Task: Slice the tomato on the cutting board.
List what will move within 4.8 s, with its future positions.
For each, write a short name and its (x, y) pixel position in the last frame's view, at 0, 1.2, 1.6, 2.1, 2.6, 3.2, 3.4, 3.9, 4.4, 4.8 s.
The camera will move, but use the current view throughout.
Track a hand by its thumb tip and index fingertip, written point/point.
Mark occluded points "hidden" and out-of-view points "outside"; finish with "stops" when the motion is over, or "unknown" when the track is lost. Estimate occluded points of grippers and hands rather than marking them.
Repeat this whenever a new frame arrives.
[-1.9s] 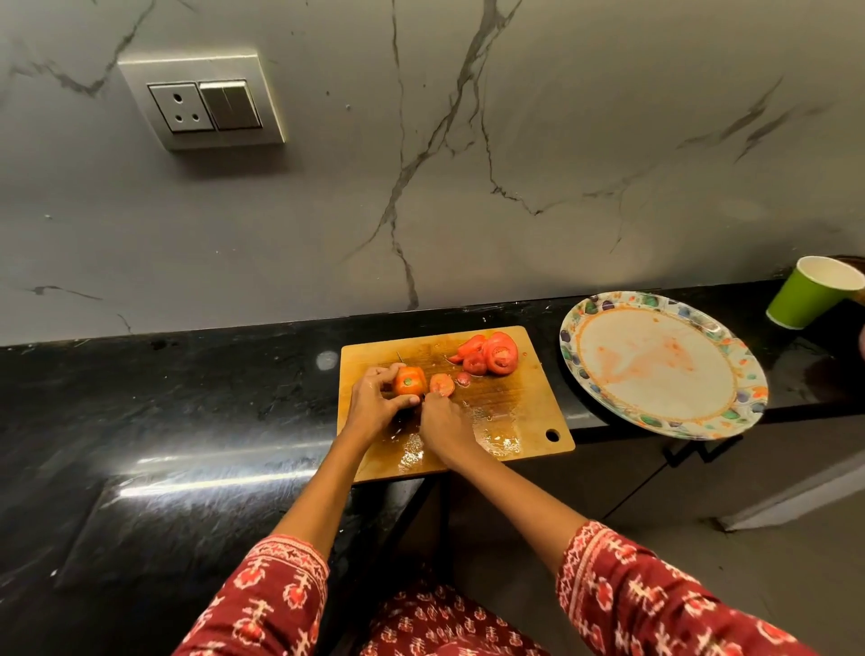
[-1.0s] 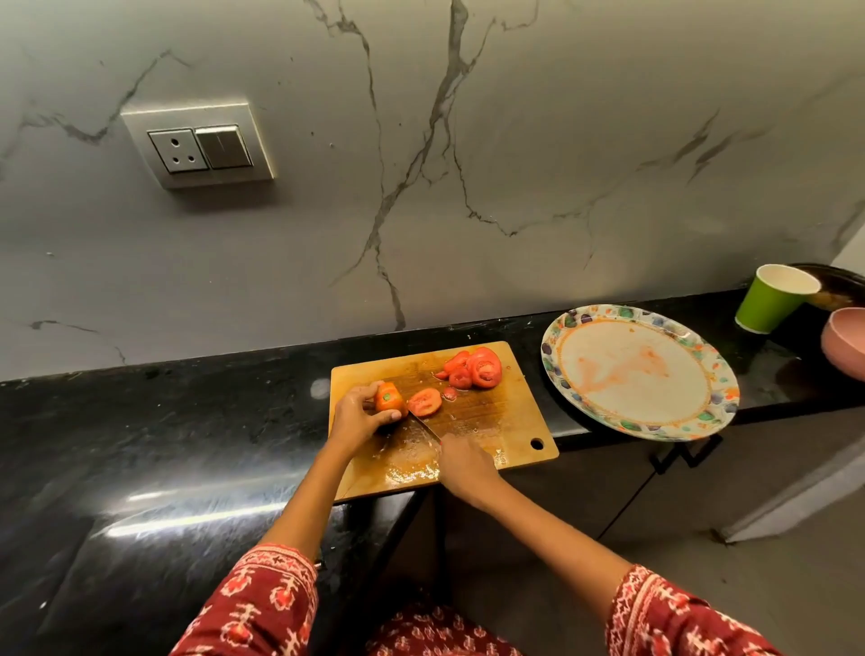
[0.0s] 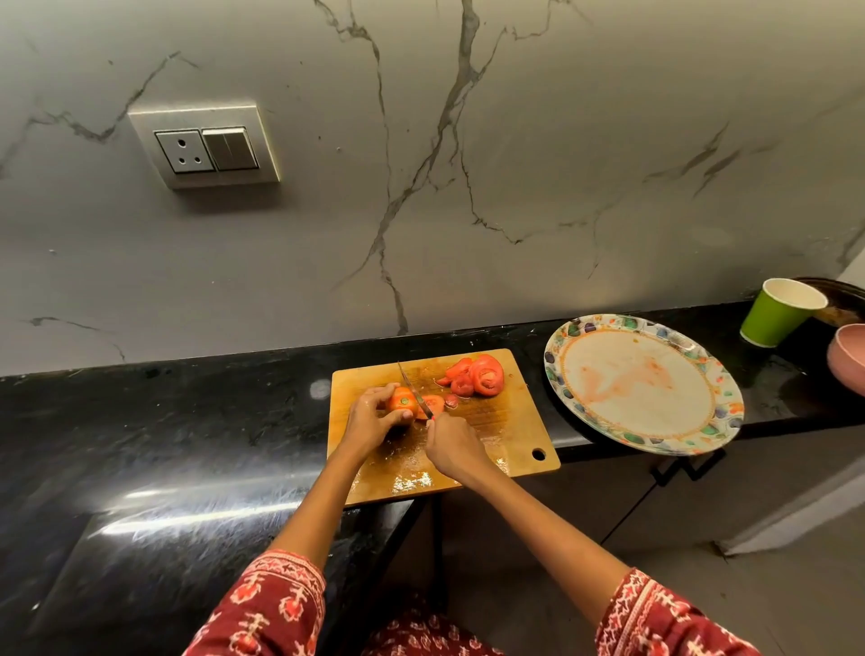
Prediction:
small kitchen knife: (416, 395) (418, 397) (406, 384) (400, 382) (396, 383) (415, 422) (425, 434) (413, 399) stops
right hand: (431, 416)/(435, 426) (430, 422)/(435, 428) (419, 414)/(421, 415) (413, 416)/(416, 417) (413, 420)/(415, 421) (429, 441)/(429, 440) (452, 460)/(444, 456) (429, 422)/(432, 426) stops

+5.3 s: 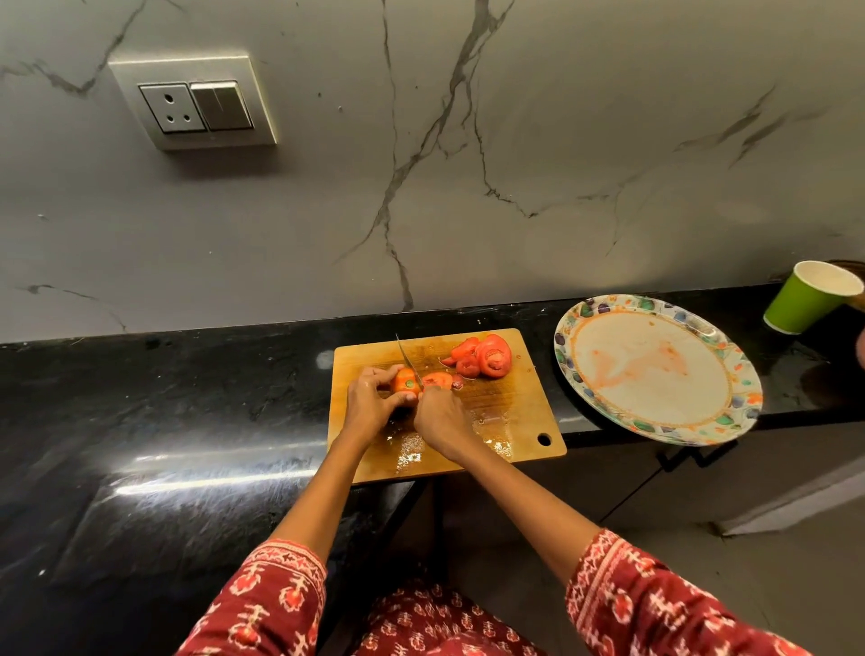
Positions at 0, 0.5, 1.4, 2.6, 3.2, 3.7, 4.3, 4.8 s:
small kitchen knife: (409, 365) (410, 374) (413, 393) (428, 383) (418, 382) (421, 384) (418, 380) (417, 377)
right hand: (420, 406)/(424, 401) (422, 409)/(425, 409) (422, 417)/(425, 409) (450, 415)/(449, 416) (439, 416)/(441, 410) (439, 417)/(441, 418) (435, 412)/(439, 415) (429, 411)/(432, 407)

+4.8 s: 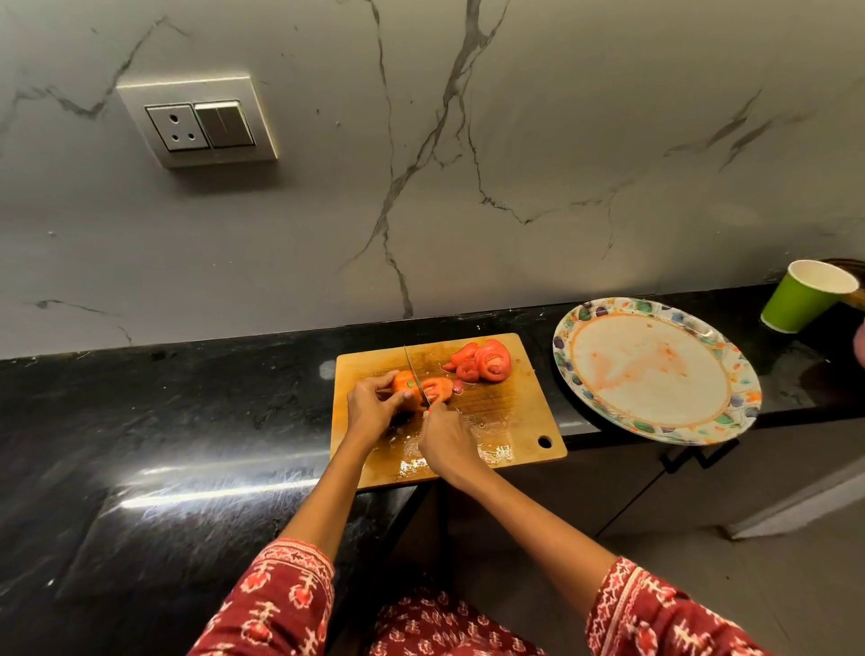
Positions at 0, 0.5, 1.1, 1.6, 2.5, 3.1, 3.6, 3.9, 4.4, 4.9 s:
orange-red tomato: (406, 385) (405, 384) (408, 384) (407, 385) (402, 384) (402, 384) (387, 391) (397, 398) stops
small kitchen knife: (418, 383) (419, 388) (422, 399) (416, 372) (416, 398) (416, 407) (431, 415) (443, 397) (413, 386) (413, 390)
left hand: (407, 393)/(393, 372) (409, 392)/(395, 370) (410, 394)/(394, 371) (407, 394)/(393, 371) (403, 391)/(389, 371) (404, 391)/(391, 371) (386, 392)/(378, 377) (396, 399)/(387, 382) (409, 403)/(391, 381) (409, 406)/(391, 377)
right hand: (430, 416)/(433, 412) (430, 413)/(433, 411) (426, 417)/(429, 425) (430, 406)/(430, 416) (425, 423)/(428, 421) (423, 433)/(426, 426) (468, 456)/(458, 445) (451, 419)/(453, 434) (432, 417)/(434, 420) (433, 421)/(437, 420)

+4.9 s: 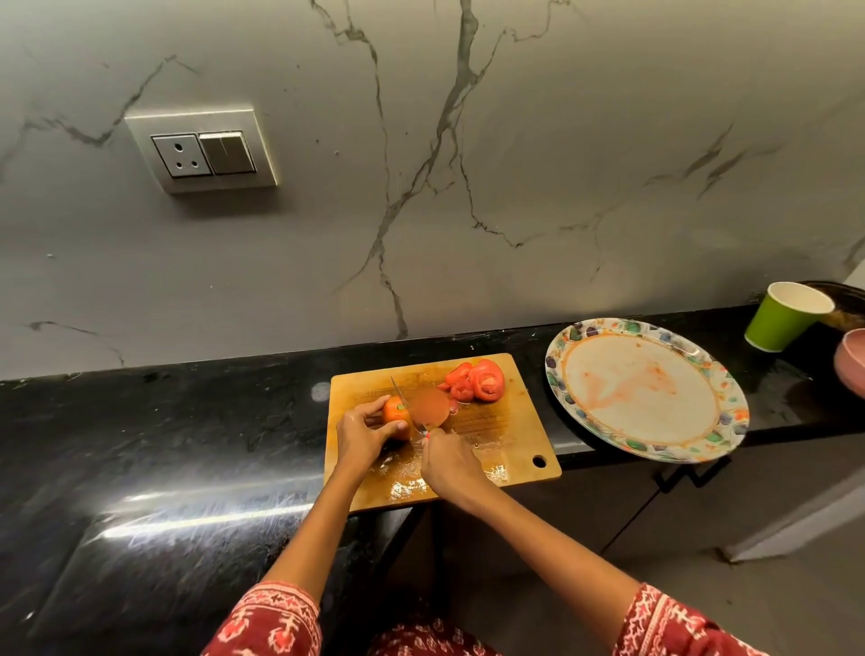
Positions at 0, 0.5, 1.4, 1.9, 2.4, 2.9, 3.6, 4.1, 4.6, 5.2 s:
small kitchen knife: (408, 410) (402, 399) (404, 413) (401, 411) (403, 422) (415, 445) (416, 413) (410, 409) (410, 411) (400, 396)
right hand: (428, 441)/(431, 440) (417, 435)/(421, 432) (416, 438)/(421, 441) (415, 439)/(417, 441) (418, 443)/(419, 443) (429, 459)/(428, 459) (432, 441)/(436, 454) (426, 435)/(431, 440) (427, 438)/(432, 443) (416, 427)/(418, 426)

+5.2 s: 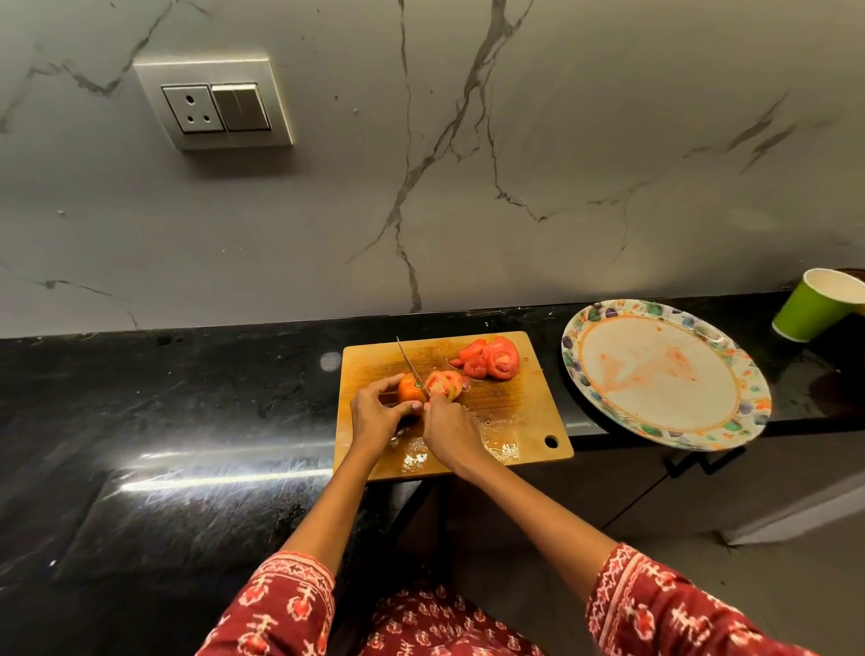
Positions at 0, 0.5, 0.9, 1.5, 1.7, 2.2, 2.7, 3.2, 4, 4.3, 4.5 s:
small kitchen knife: (414, 371) (420, 383) (423, 413) (419, 376) (418, 377) (416, 379) (422, 387) (418, 386) (407, 391) (421, 412) (428, 430)
right hand: (429, 402)/(431, 401) (431, 414)/(435, 423) (427, 425)/(432, 431) (433, 406)/(438, 413) (433, 408)/(437, 414) (429, 408)/(433, 411) (431, 418)/(436, 426) (425, 414)/(430, 420) (426, 417)/(427, 417) (437, 433)/(437, 431) (453, 454)/(447, 448)

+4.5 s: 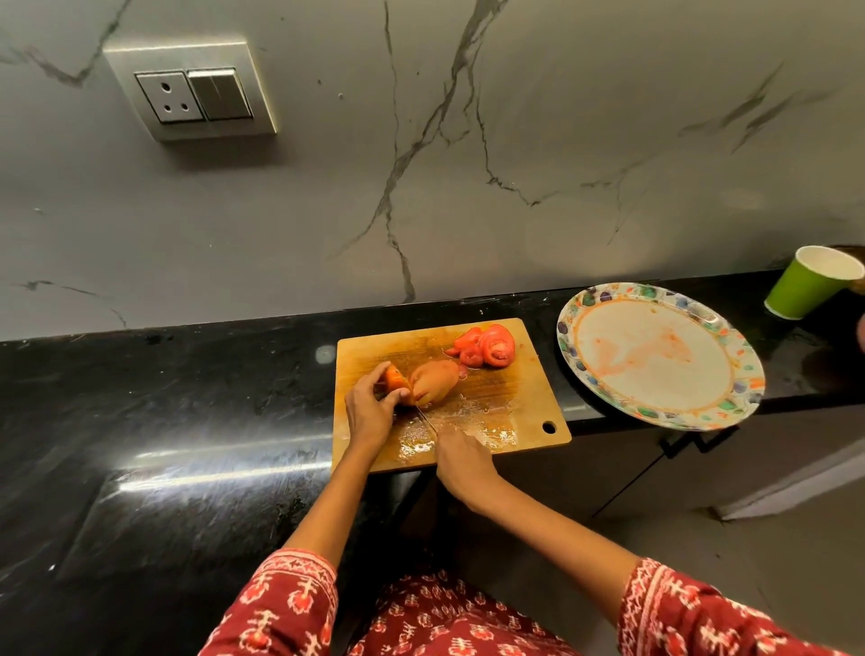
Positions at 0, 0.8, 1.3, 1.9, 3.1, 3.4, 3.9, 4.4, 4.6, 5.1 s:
orange-red tomato: (395, 381) (386, 400) (398, 379) (399, 387) (396, 390) (395, 388) (399, 387) (391, 390) (400, 386) (399, 386)
small kitchen knife: (426, 421) (438, 381) (450, 364) (422, 379) (402, 379) (407, 392) (411, 396) (423, 412) (416, 375) (410, 382)
left hand: (405, 391)/(387, 362) (400, 422)/(376, 373) (414, 397)/(404, 365) (414, 402)/(400, 374) (406, 404)/(395, 379) (404, 401)/(391, 378) (406, 402)/(394, 379) (401, 401)/(389, 379) (408, 396)/(400, 370) (403, 394)/(393, 370)
right hand: (451, 443)/(446, 437) (454, 404)/(459, 410) (463, 392)/(466, 407) (434, 402)/(436, 416) (424, 412)/(424, 411) (432, 426)/(429, 425) (436, 428)/(431, 423) (445, 436)/(443, 437) (431, 398)/(436, 405) (424, 408)/(430, 412)

